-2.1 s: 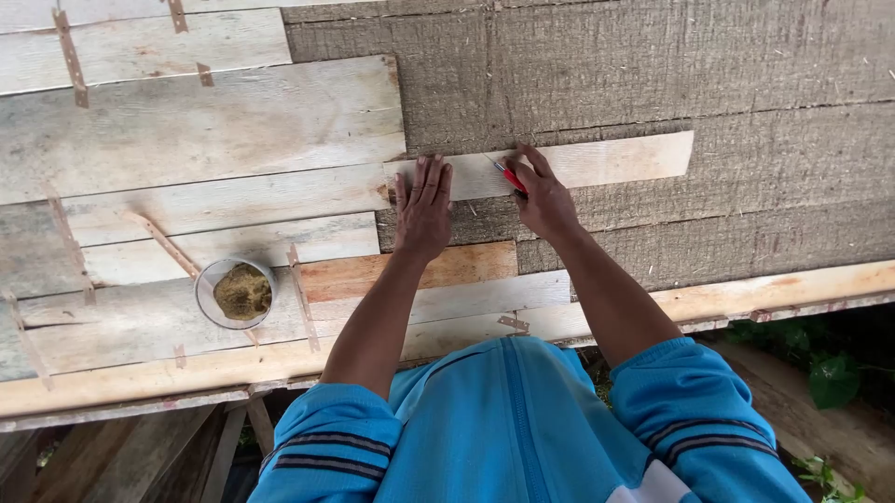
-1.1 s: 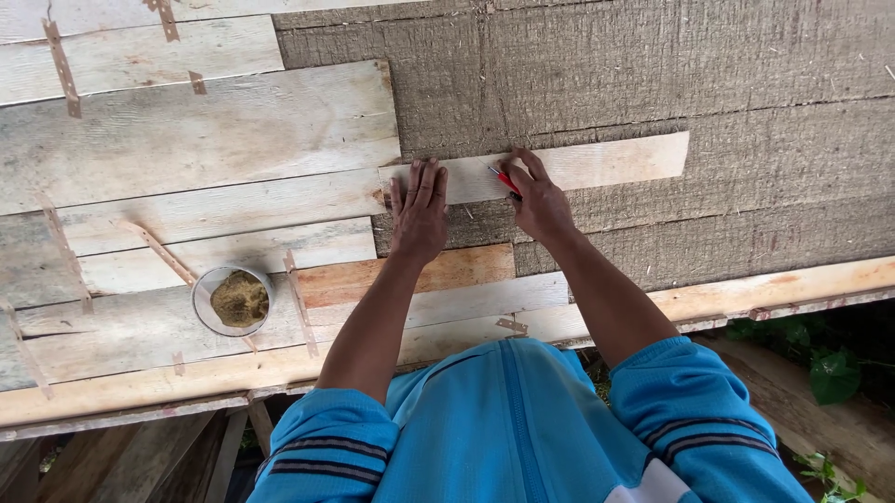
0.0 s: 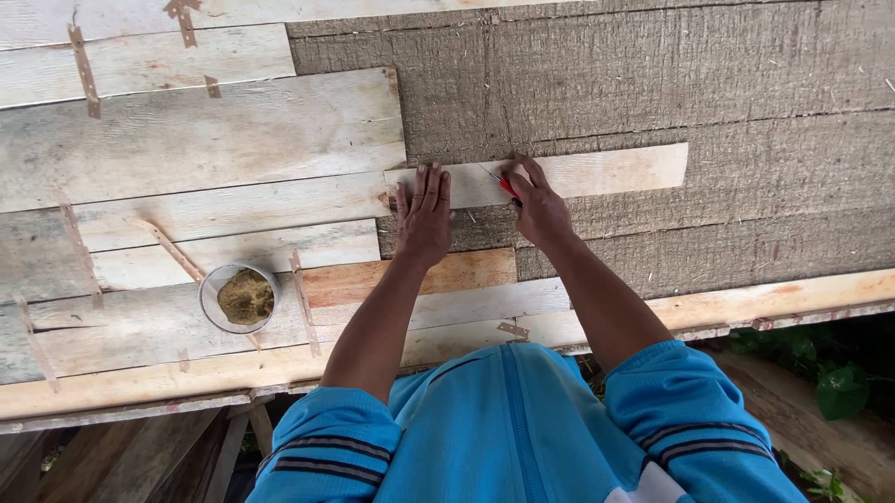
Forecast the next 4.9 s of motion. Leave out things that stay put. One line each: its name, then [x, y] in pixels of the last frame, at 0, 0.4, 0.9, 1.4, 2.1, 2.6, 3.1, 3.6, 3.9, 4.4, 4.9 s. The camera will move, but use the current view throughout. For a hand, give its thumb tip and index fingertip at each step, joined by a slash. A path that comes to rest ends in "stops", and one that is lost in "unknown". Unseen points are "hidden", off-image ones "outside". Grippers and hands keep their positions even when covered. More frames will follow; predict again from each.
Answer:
red utility knife: [506, 187] [509, 187] [508, 186] [509, 186] [508, 185] [518, 179] [505, 134] outside outside outside outside
narrow pale rectangular veneer strip: [545, 176] [548, 177] [549, 175] [551, 174] [549, 174] [548, 173] [508, 173] stops
left hand: [452, 212]/[448, 173] [474, 228]/[448, 173] [481, 231]/[450, 172] [479, 230]/[451, 172] [478, 234]/[451, 171] [427, 192]/[418, 159] [393, 145]/[393, 131] [321, 17]/[319, 11] outside outside outside
right hand: [509, 206]/[500, 175] [509, 207]/[499, 174] [519, 205]/[502, 174] [515, 208]/[502, 174] [515, 209]/[501, 174] [514, 202]/[503, 162] [478, 153]/[492, 132] outside outside outside outside

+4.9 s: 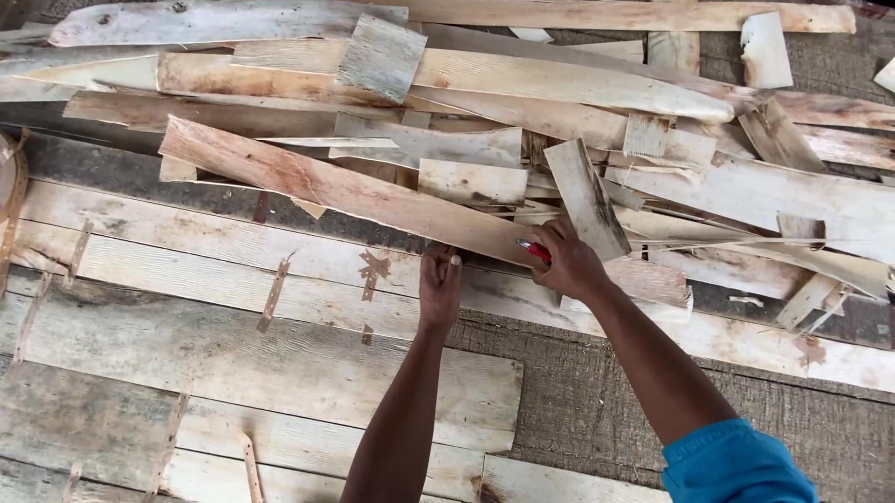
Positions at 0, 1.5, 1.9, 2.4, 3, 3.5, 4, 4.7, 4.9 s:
red utility knife: [540, 251] [545, 214] [550, 195] [554, 184] [620, 138] [740, 184] outside outside outside
long tapered cream veneer strip: hidden hidden hidden hidden [510, 152] [534, 128] [786, 209] outside outside
long pinkish veneer strip: [420, 212] [395, 222] [394, 220] [386, 200] [394, 213] [384, 218] stops
short dark-streaked veneer piece: [587, 198] [599, 201] [617, 170] [619, 144] [703, 95] hidden hidden hidden hidden
small cream veneer rectangle: [473, 183] [435, 214] [435, 211] [448, 165] [446, 213] [444, 233] [444, 233] [444, 233] hidden
left hand: [453, 257]/[452, 260] [449, 260]/[449, 265] [448, 262]/[447, 269] [453, 261]/[451, 265] [475, 260]/[464, 262] [522, 291]/[513, 282] [471, 375]/[481, 349] outside outside
right hand: [536, 271]/[528, 228] [542, 218]/[544, 192] [544, 202]/[558, 147] [553, 176]/[549, 153] [615, 134]/[621, 127] [722, 177]/[727, 193] [882, 337]/[879, 347] outside outside

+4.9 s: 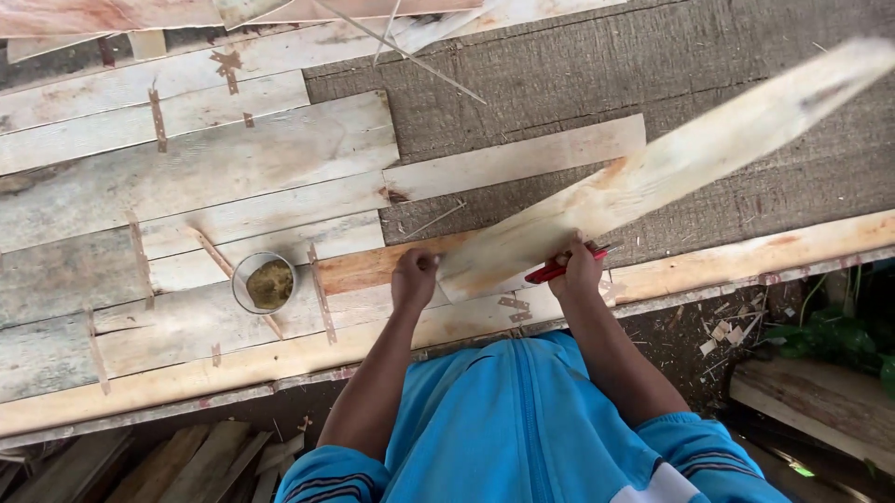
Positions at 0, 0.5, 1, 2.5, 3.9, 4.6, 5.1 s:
red utility knife: [558, 268] [542, 268] [526, 246] [674, 238] [757, 230] [756, 250] [754, 263]
long tapered cream veneer strip: [664, 165] [625, 196] [600, 173] [754, 162] [822, 159] [806, 183] [805, 198]
left hand: [437, 261]/[435, 258] [410, 253]/[410, 250] [393, 206]/[393, 204] [508, 236]/[502, 235] [604, 247]/[589, 221] [586, 275]/[567, 241] [573, 273]/[558, 243]
right hand: [579, 234]/[581, 244] [548, 234]/[555, 241] [522, 211]/[531, 216] [654, 226]/[655, 226] [749, 202]/[759, 208] [738, 225]/[744, 231] [735, 237]/[742, 243]

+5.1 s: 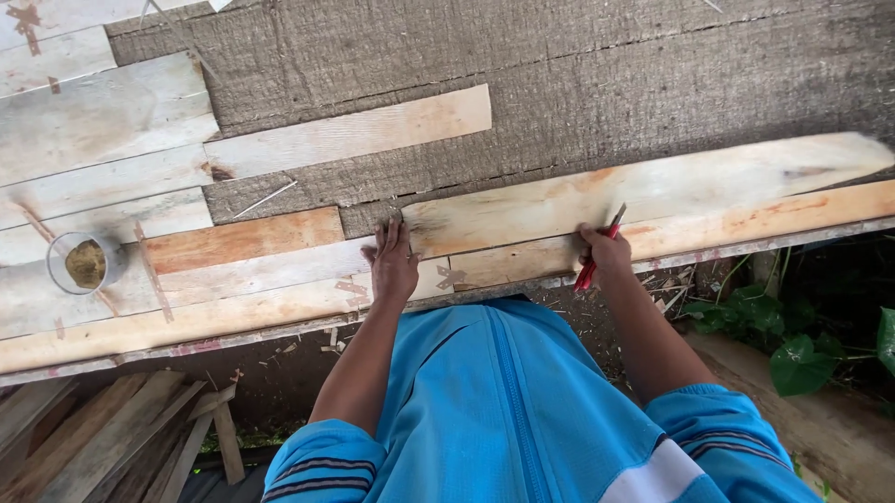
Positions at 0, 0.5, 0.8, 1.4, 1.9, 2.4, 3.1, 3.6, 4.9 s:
red utility knife: [597, 256] [598, 250] [598, 246] [595, 246] [591, 232] [586, 227] [573, 243] [577, 240] [591, 253]
long tapered cream veneer strip: [647, 190] [644, 193] [642, 191] [639, 196] [639, 194] [635, 197] [627, 198] stops
left hand: [420, 257]/[406, 225] [414, 259]/[403, 225] [412, 260]/[399, 226] [403, 261]/[399, 222] [409, 258]/[404, 224] [409, 258]/[408, 217] [398, 244]/[406, 216] [407, 238]/[402, 213] [436, 253]/[460, 220]
right hand: [581, 227]/[590, 233] [577, 229]/[585, 236] [574, 228]/[583, 235] [573, 231]/[581, 239] [566, 234]/[577, 245] [568, 231]/[583, 232] [554, 245]/[578, 242] [555, 243]/[582, 239] [582, 249]/[605, 222]

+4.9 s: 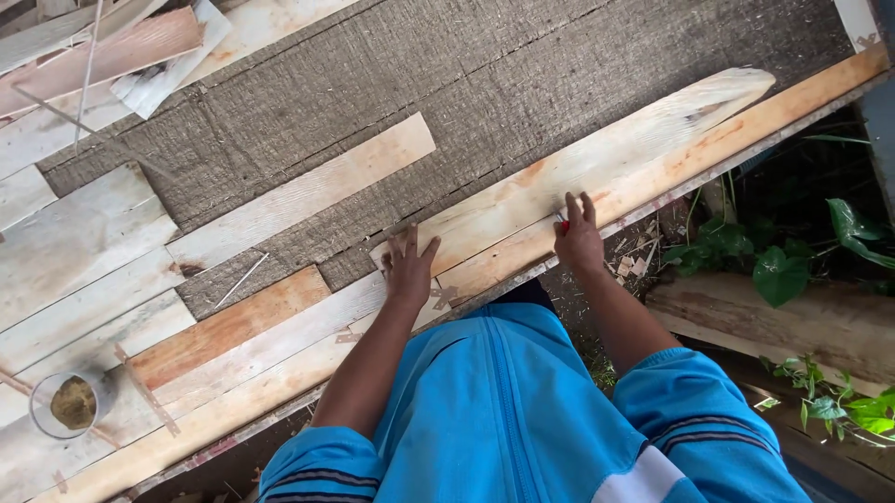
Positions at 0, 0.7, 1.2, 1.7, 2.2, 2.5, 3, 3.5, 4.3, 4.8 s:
red utility knife: [565, 228] [607, 184] [617, 182] [615, 181] [620, 188] [646, 185] [645, 194] [641, 152] [673, 38] [621, 49]
long tapered cream veneer strip: [573, 170] [587, 164] [585, 167] [580, 169] [572, 173] [571, 172] [577, 170] [572, 133] [565, 110] [554, 115]
left hand: [424, 275]/[436, 238] [452, 264]/[434, 242] [539, 222]/[520, 185] [533, 224]/[513, 183] [536, 223]/[517, 177] [537, 222]/[518, 176] [541, 219]/[520, 172] [541, 191]/[519, 148] [633, 66]/[608, 33] [626, 83]/[595, 47]
right hand: [556, 227]/[567, 197] [604, 184]/[614, 157] [612, 179]/[614, 156] [611, 179]/[611, 155] [611, 195]/[616, 156] [626, 180]/[647, 151] [634, 166]/[641, 160] [634, 119]/[630, 118] [676, 41]/[669, 47] [628, 56]/[630, 62]

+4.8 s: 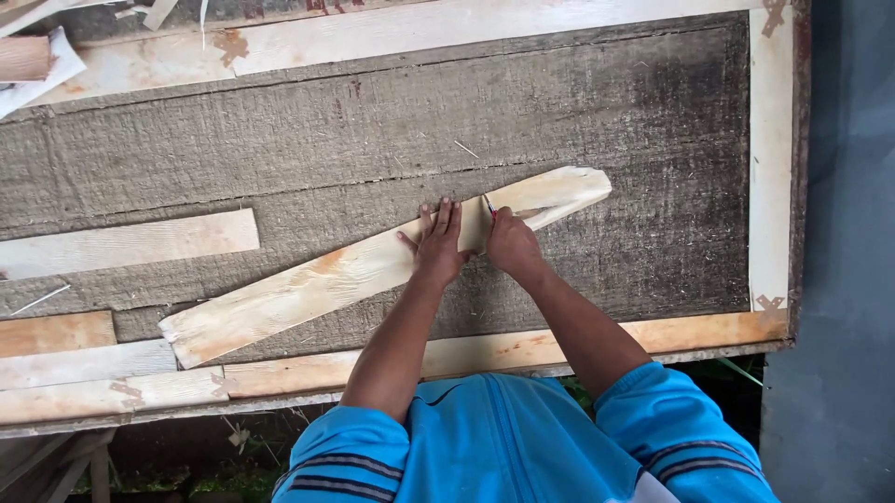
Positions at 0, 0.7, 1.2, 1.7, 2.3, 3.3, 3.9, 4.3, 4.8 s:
red utility knife: [492, 214] [495, 223] [514, 262] [491, 212] [490, 210] [497, 227] [507, 229] [494, 209] [493, 208]
right hand: [493, 225]/[500, 229] [501, 240]/[506, 242] [516, 281]/[523, 282] [494, 229]/[502, 228] [493, 226]/[502, 228] [497, 248]/[506, 254] [508, 244]/[518, 247] [493, 223]/[504, 225] [493, 226]/[503, 225]

